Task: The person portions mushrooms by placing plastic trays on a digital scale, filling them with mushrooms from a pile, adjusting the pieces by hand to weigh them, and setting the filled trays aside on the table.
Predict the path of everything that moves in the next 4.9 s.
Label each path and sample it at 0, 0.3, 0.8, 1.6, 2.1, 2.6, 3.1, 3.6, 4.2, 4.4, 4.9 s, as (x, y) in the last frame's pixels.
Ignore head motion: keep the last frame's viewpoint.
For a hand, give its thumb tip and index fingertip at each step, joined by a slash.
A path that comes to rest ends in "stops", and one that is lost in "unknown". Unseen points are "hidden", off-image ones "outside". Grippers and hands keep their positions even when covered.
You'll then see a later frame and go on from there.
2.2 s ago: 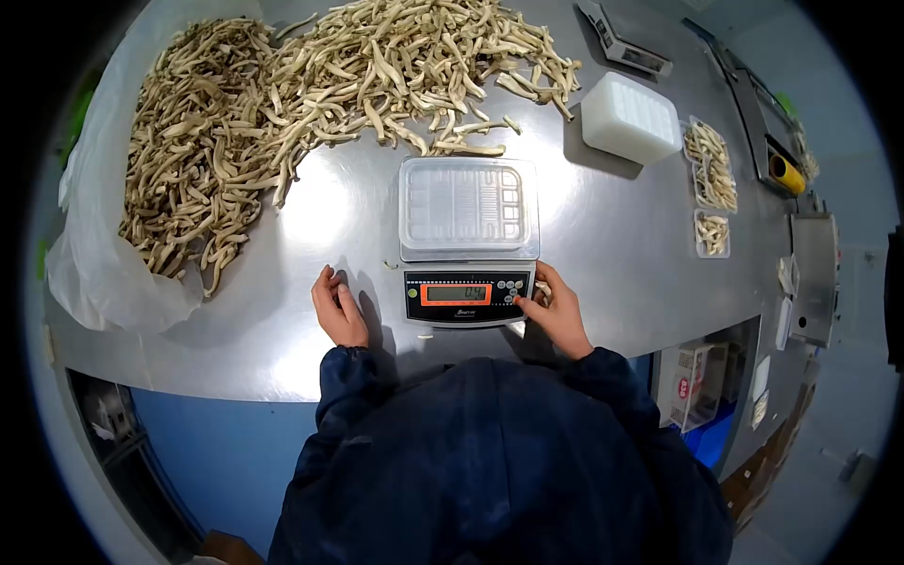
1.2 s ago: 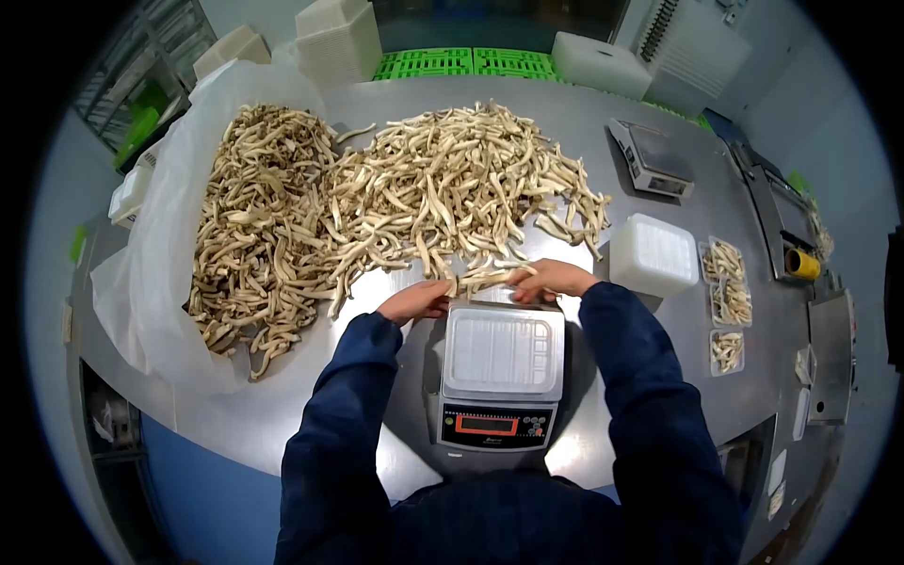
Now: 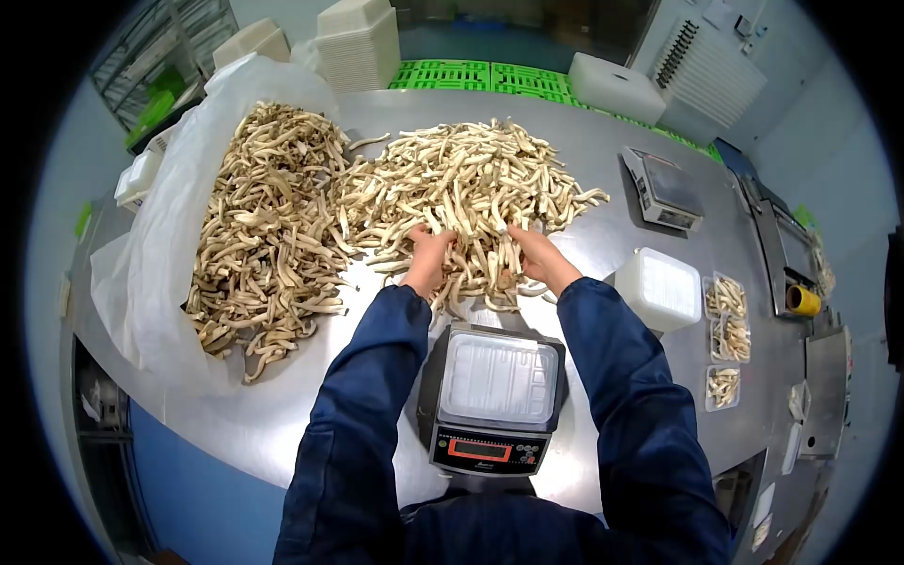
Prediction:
handful of pale mushrooms: (480, 257) (490, 254) (504, 226) (551, 272) (499, 385) (499, 382) stops
left hand: (454, 230)/(426, 227) (470, 209)/(487, 213) (499, 224)/(508, 203) (398, 264)/(401, 247) (423, 307)/(432, 293) (432, 426)/(421, 389) (478, 416)/(471, 392) (436, 289)/(398, 278) (416, 283)/(399, 258) (446, 320)/(432, 277) (484, 266)/(486, 253)
right hand: (508, 223)/(499, 228) (488, 215)/(481, 221) (502, 202)/(494, 205) (546, 303)/(523, 269) (502, 377)/(482, 356) (583, 388)/(588, 371) (558, 410)/(558, 411) (619, 434)/(613, 434) (545, 325)/(541, 327) (518, 315)/(526, 320) (486, 253)/(477, 262)

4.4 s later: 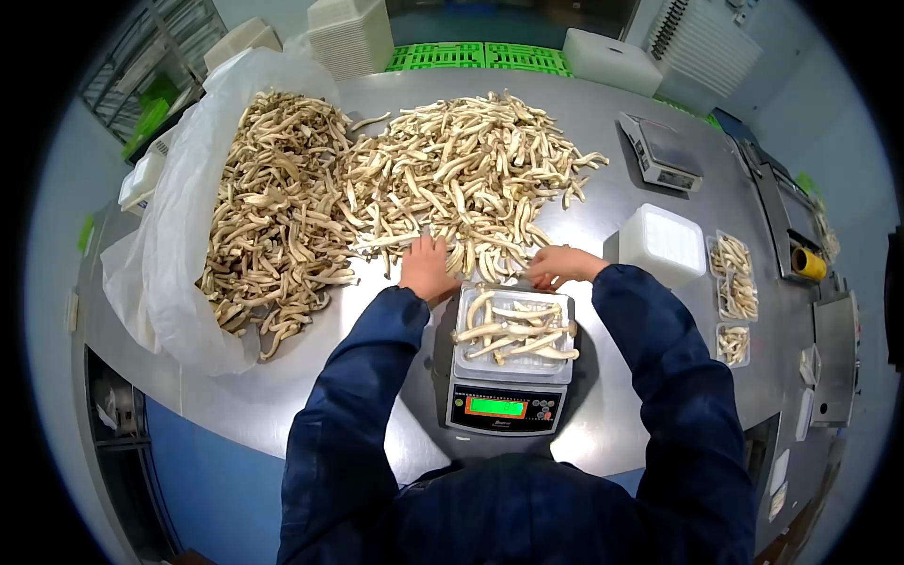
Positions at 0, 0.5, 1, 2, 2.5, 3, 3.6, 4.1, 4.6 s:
handful of pale mushrooms: (486, 258) (488, 248) (557, 217) (515, 334) (515, 334) (515, 334) hidden hidden hidden
left hand: (456, 281)/(440, 241) (490, 226)/(491, 215) (450, 207)/(441, 188) (480, 251)/(516, 272) (409, 243)/(453, 250) (440, 339)/(443, 307) (465, 348)/(465, 323) (473, 360)/(470, 328) (455, 349)/(463, 328)
right hand: (526, 273)/(535, 278) (491, 214)/(483, 224) (536, 196)/(532, 197) (529, 299)/(521, 278) (562, 191)/(559, 177) (584, 318)/(582, 309) (579, 321)/(575, 315) (533, 316)/(534, 305) (537, 239)/(541, 226)

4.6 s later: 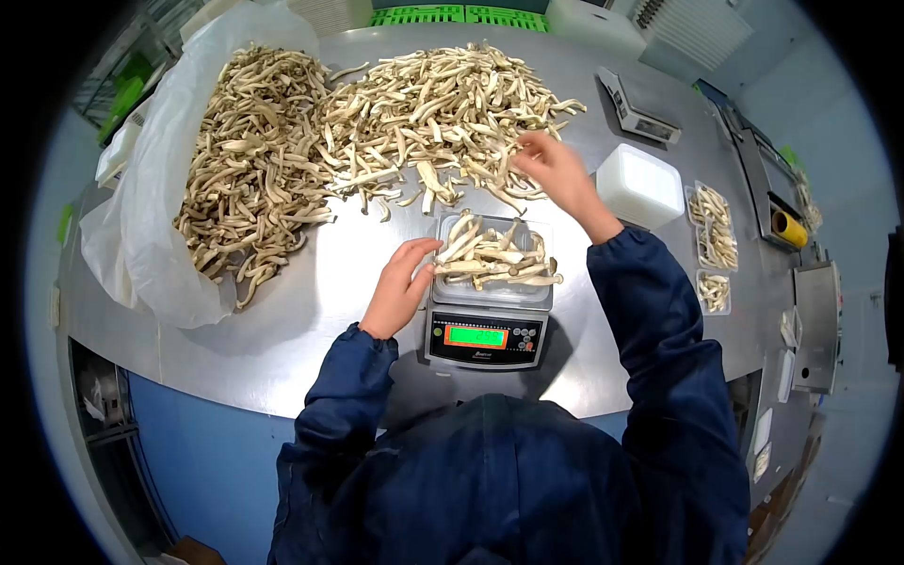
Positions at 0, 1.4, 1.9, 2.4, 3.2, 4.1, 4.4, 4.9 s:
clear plastic tray: (493, 258) (495, 259) (489, 269) (483, 288) stops
long pale mushroom: hidden hidden (517, 299) (517, 299) (519, 397) (506, 289) hidden hidden
left hand: (433, 268)/(441, 247) (474, 237)/(481, 209) (457, 237)/(468, 218) (446, 257)/(446, 226) (468, 414)/(479, 401) (459, 342)/(463, 316) (490, 321)/(491, 303) (412, 212)/(392, 188)
right hand: (515, 157)/(519, 148) (526, 241)/(527, 214) (575, 225)/(557, 217) (552, 259)/(552, 243) (529, 400)/(529, 391) (527, 271)/(525, 262) (523, 270)/(523, 263) (543, 264)/(538, 254)

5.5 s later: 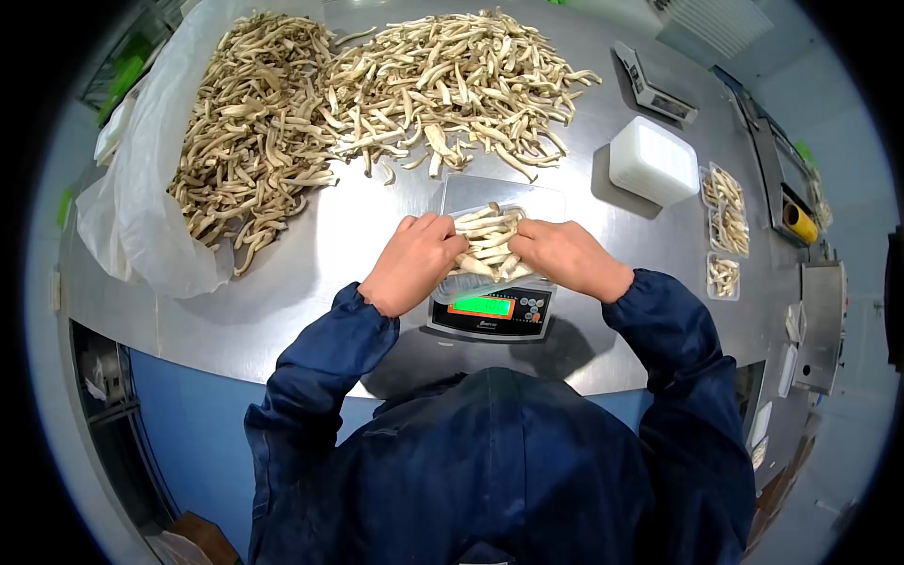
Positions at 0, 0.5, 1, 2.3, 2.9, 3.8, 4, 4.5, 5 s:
left hand: (452, 261)/(459, 249) (465, 280)/(467, 268) (466, 292)/(432, 226) (477, 284)/(438, 219) (476, 287)/(437, 223) (480, 285)/(436, 223) (484, 287)/(441, 217) (487, 290)/(448, 216) (488, 292)/(454, 224)
right hand: (528, 256)/(526, 249) (512, 253)/(508, 241) (559, 277)/(563, 261) (550, 257)/(555, 245) (550, 269)/(560, 258) (536, 274)/(541, 254) (527, 249)/(529, 228) (518, 237)/(520, 230) (480, 222)/(475, 209)

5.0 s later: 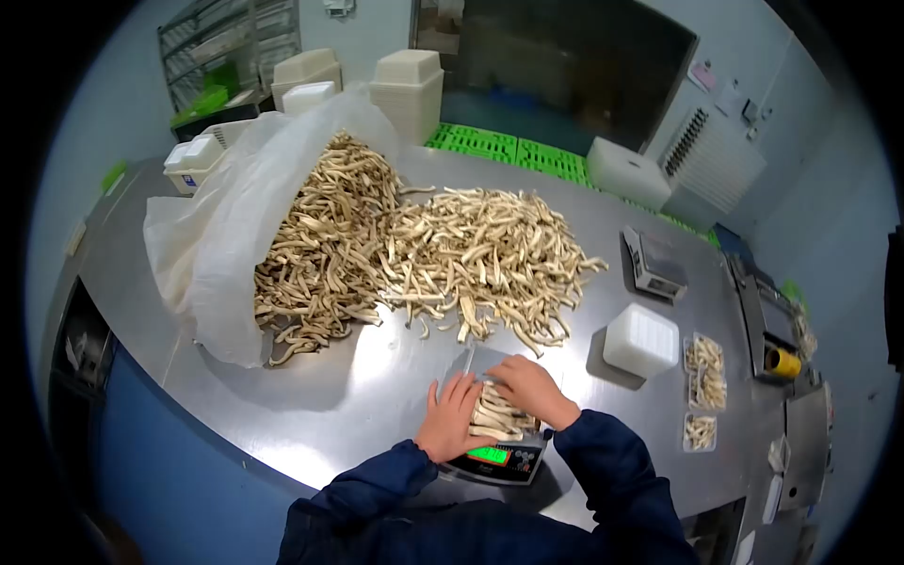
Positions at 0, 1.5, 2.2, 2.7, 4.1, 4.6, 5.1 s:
clear plastic tray: (496, 411) (501, 404) (500, 404) (499, 404) (507, 416) (700, 440) (712, 435)
left hand: (494, 440)/(477, 385) (415, 417)/(397, 388) (461, 422)/(458, 408) (464, 421)/(460, 412) (425, 409)/(424, 395) (424, 398)/(421, 381) (396, 391)/(392, 373)
right hand: (497, 387)/(495, 376) (600, 399)/(597, 391) (528, 434)/(535, 421) (519, 435)/(526, 429) (549, 403)/(547, 398) (704, 469)/(704, 468) (705, 455)/(707, 455)

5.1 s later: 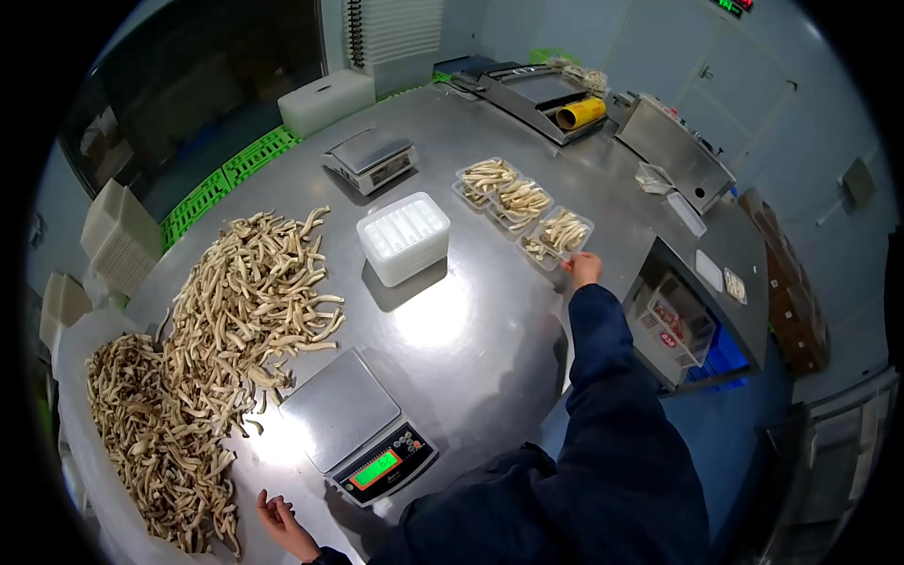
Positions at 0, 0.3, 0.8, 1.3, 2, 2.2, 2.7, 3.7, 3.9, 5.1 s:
clear plastic tray: hidden hidden (393, 230) (397, 229) (371, 221) (339, 404) stops
left hand: (277, 501)/(264, 491) (275, 501)/(260, 490) (279, 495)/(266, 483) (268, 510)/(261, 500) (279, 507)/(272, 498) (291, 506)/(285, 496) outside outside outside outside
right hand: (573, 255)/(576, 252) (558, 250)/(560, 250) (437, 232)/(440, 226) (421, 241)/(423, 240) (383, 242)/(382, 237) (357, 408)/(349, 405) (490, 391)/(495, 365) (488, 396)/(480, 371) (503, 394)/(504, 371) (536, 461)/(541, 468)

